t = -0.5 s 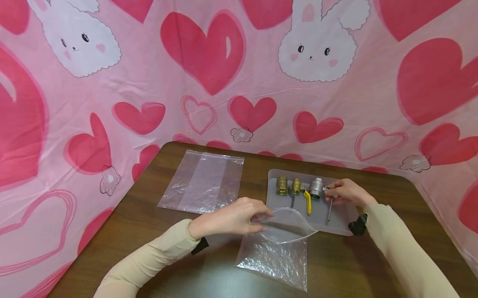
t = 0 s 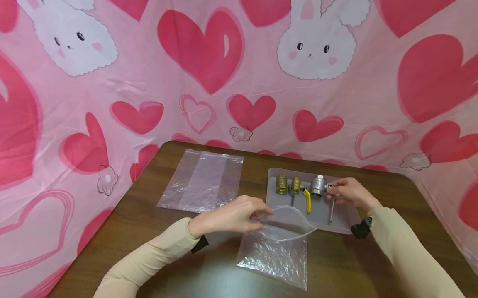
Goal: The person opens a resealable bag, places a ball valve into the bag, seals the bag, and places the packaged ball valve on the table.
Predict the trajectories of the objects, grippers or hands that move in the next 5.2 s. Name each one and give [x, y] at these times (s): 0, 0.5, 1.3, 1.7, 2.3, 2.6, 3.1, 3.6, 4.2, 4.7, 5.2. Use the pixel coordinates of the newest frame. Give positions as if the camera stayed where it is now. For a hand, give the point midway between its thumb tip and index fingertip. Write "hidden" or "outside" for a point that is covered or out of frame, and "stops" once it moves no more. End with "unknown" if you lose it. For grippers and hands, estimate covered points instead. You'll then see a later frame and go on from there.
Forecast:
silver ball valve with lever handle: [320, 186] [324, 178] [317, 173] [312, 171] [299, 179] [292, 185] [288, 196] [284, 207] [281, 213] [280, 217] [278, 220]
right hand: [329, 191] [333, 182] [329, 177] [324, 177] [313, 184] [306, 191] [303, 199] [298, 207] [294, 213] [291, 215] [288, 217]

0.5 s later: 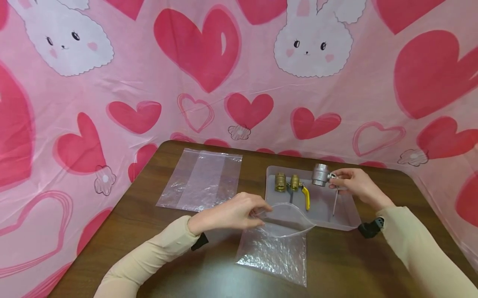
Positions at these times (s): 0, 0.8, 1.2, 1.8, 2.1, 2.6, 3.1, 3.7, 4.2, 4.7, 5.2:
silver ball valve with lever handle: [322, 175] [315, 170] [310, 168] [297, 177] [290, 182] [287, 193] [282, 204] [280, 211] [278, 214] [276, 218] [276, 218]
right hand: [331, 179] [327, 175] [322, 174] [311, 181] [304, 188] [301, 197] [296, 204] [293, 211] [290, 212] [287, 215] [286, 214]

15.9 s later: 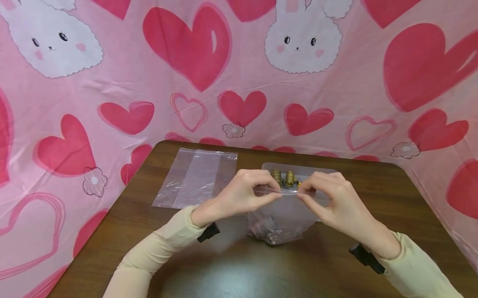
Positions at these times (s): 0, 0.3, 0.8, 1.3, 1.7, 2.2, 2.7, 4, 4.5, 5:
left hand: [281, 198] [284, 199] [284, 199] [281, 199] [278, 197] [272, 196] [262, 195] stops
right hand: [297, 198] [295, 203] [293, 202] [294, 202] [301, 201] [315, 198] [328, 199] [332, 220] [305, 237] [299, 243]

